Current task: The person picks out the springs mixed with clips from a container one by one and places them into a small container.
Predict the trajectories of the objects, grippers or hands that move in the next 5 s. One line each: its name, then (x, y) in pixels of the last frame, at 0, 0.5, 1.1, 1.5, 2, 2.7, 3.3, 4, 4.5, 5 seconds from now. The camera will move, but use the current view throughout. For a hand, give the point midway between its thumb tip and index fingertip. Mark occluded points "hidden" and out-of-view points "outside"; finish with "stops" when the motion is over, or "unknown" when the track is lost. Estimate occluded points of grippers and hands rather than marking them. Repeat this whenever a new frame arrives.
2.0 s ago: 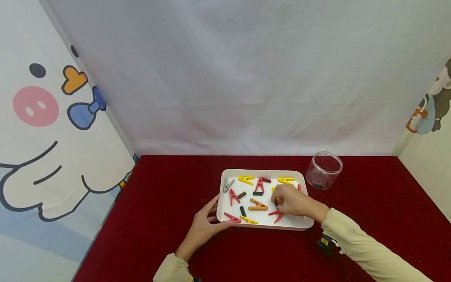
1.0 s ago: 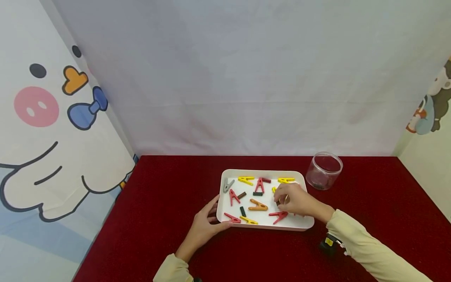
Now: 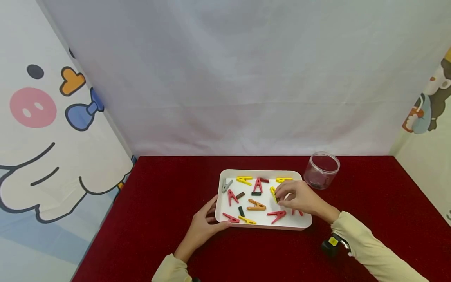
brown spring: (278, 200) (281, 197) (285, 194) (288, 192) (292, 189) (296, 186) (301, 181) (307, 176) (313, 172) (318, 167)
right hand: (271, 198) (274, 196) (278, 193) (280, 191) (284, 188) (288, 184) (293, 179) (301, 173) (305, 169) (310, 167)

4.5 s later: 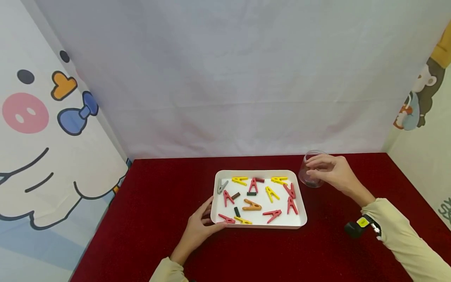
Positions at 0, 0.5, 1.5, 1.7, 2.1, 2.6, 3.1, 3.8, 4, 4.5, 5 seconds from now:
brown spring: (308, 170) (313, 165) (318, 161) (318, 161) (318, 162) (317, 161) hidden hidden hidden hidden hidden
right hand: (300, 167) (305, 165) (308, 160) (308, 159) (307, 159) (306, 159) (305, 158) (297, 160) (295, 162) (290, 165) (285, 170)

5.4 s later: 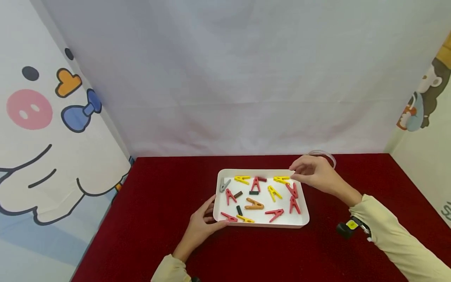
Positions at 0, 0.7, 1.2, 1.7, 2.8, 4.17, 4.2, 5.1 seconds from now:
right hand: (284, 172) (275, 177) (270, 182) (267, 186) (259, 193) (250, 199) (249, 199) (242, 203)

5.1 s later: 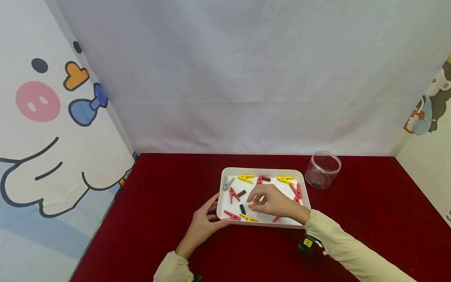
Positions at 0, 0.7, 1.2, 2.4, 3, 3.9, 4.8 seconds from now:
dark green spring: (242, 209) (242, 209) (242, 209) (245, 207) (249, 208) (255, 206) (262, 204)
right hand: (246, 202) (241, 204) (239, 204) (241, 204) (245, 206) (251, 203) (257, 200)

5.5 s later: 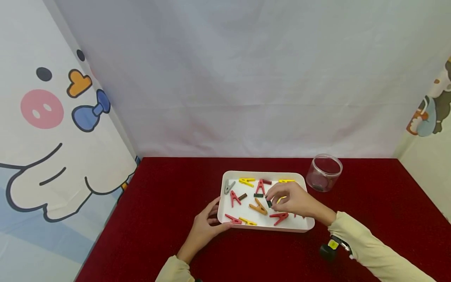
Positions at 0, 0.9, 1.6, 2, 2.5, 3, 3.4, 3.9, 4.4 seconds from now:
dark green spring: (269, 203) (274, 199) (281, 196) (286, 192) (292, 188) (297, 184) (301, 182) (306, 178) (311, 174)
right hand: (264, 200) (268, 197) (274, 195) (280, 190) (285, 187) (290, 183) (294, 180) (298, 177) (303, 172)

